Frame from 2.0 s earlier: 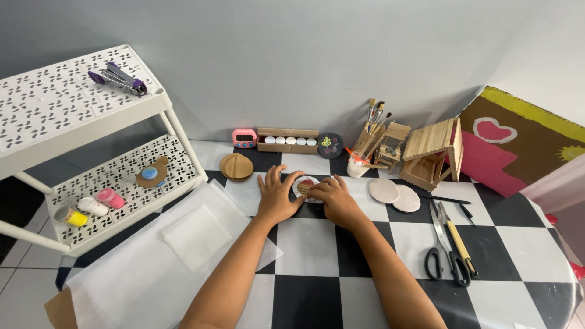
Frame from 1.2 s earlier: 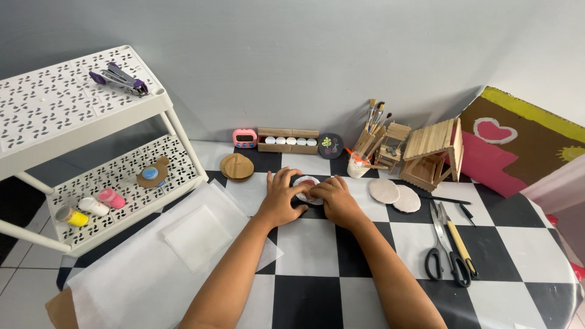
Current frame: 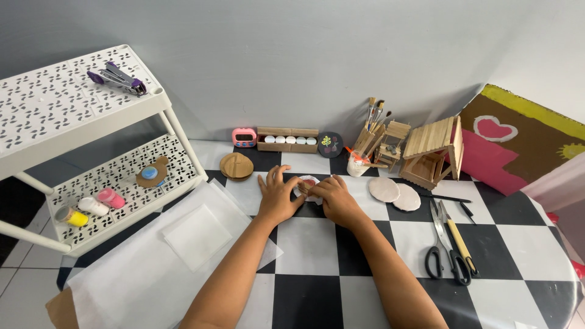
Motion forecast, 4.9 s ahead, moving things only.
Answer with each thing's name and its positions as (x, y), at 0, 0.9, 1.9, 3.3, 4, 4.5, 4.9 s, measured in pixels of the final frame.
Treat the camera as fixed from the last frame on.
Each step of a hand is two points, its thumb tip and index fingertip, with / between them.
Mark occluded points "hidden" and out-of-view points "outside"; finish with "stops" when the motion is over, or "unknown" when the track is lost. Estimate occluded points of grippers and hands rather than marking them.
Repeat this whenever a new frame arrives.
right hand: (325, 197)/(310, 194) (325, 195)/(313, 197) (376, 167)/(362, 164) (377, 162)/(371, 160) (386, 161)/(376, 165) (395, 163)/(383, 164) (395, 161)/(383, 163)

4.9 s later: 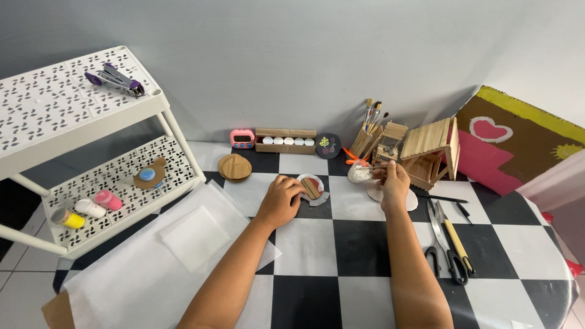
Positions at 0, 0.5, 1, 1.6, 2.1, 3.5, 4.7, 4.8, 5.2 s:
wooden glue stick: (375, 167) (376, 168) (349, 170) (330, 191) (329, 194) stops
right hand: (393, 162)/(381, 165) (396, 165)/(384, 165) (363, 167)/(361, 165) (339, 195)/(339, 191) (336, 197)/(333, 193) stops

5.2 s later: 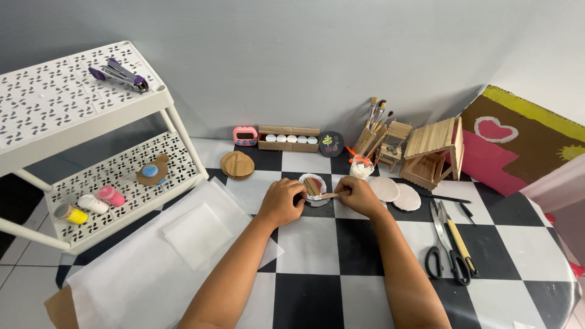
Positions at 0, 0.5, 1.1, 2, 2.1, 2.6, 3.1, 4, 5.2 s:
wooden glue stick: (329, 196) (331, 190) (327, 196) (325, 195) (329, 194) (329, 196) (330, 195) hidden (371, 174)
right hand: (339, 197)/(336, 195) (342, 191)/(338, 186) (337, 198)/(336, 195) (335, 198)/(335, 195) (339, 196)/(340, 193) (337, 198)/(336, 195) (340, 196)/(340, 193) (361, 172)/(356, 170) (321, 196)/(315, 202)

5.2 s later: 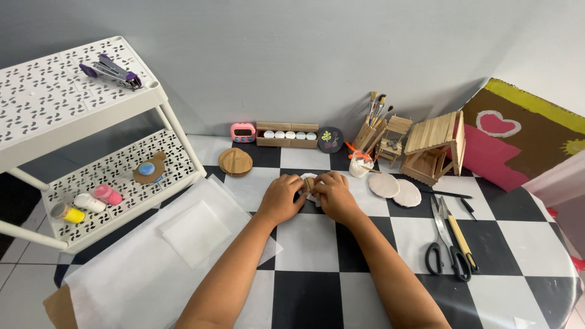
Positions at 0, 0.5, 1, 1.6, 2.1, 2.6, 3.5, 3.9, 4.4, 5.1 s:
left hand: (306, 194)/(303, 195) (305, 194)/(299, 175) (306, 194)/(298, 173) (311, 194)/(298, 178) (308, 194)/(299, 178) (312, 196)/(301, 179) (306, 191)/(301, 174) (306, 195)/(301, 189) stops
right hand: (321, 192)/(315, 198) (321, 193)/(317, 200) (315, 199)/(318, 197) (315, 196)/(318, 196) (315, 195)/(318, 195) (316, 196)/(318, 195) (320, 193)/(318, 196) (358, 163)/(348, 163) (377, 180)/(378, 161) (385, 160)/(381, 161)

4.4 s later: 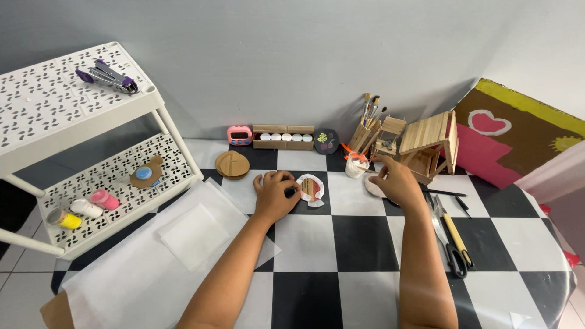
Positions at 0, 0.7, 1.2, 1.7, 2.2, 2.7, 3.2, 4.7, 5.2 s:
wooden glue stick: (367, 170) (366, 166) (370, 165) (378, 162) (346, 174) (329, 188) (330, 192) (325, 193) (320, 194)
right hand: (372, 181)/(372, 162) (380, 160)/(376, 161) (383, 159)/(381, 160) (396, 158)/(391, 157) (360, 168)/(363, 168) (338, 189)/(334, 184) (333, 195)/(332, 192) (331, 194)/(331, 190) (327, 196)/(327, 191)

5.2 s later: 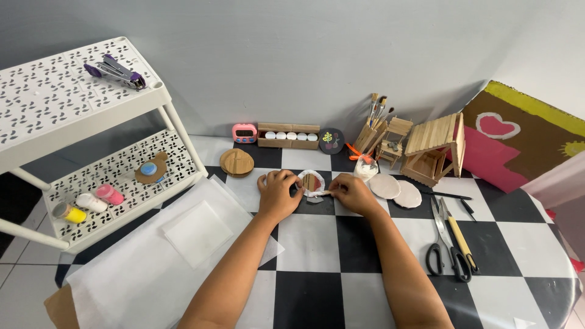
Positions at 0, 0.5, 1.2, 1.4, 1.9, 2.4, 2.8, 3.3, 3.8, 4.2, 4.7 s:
wooden glue stick: (324, 193) (325, 192) (331, 191) (329, 190) (330, 191) (331, 192) (328, 183) (353, 155) (366, 166) (373, 174) (373, 174)
left hand: (302, 190)/(299, 189) (301, 189)/(299, 189) (302, 190)/(298, 189) (302, 190)/(299, 189) (302, 189)/(298, 189) (302, 190)/(299, 189) (301, 188)/(301, 186) (300, 187)/(303, 185) (301, 202)/(307, 194) (309, 202)/(307, 198) (307, 197)/(304, 194)
right hand: (331, 195)/(330, 191) (333, 193)/(332, 188) (338, 191)/(336, 188) (338, 189)/(335, 187) (339, 191)/(338, 190) (339, 191)/(337, 190) (338, 189)/(331, 182) (366, 162)/(360, 156) (373, 169)/(367, 162) (335, 185)/(323, 181) (325, 194)/(314, 196)

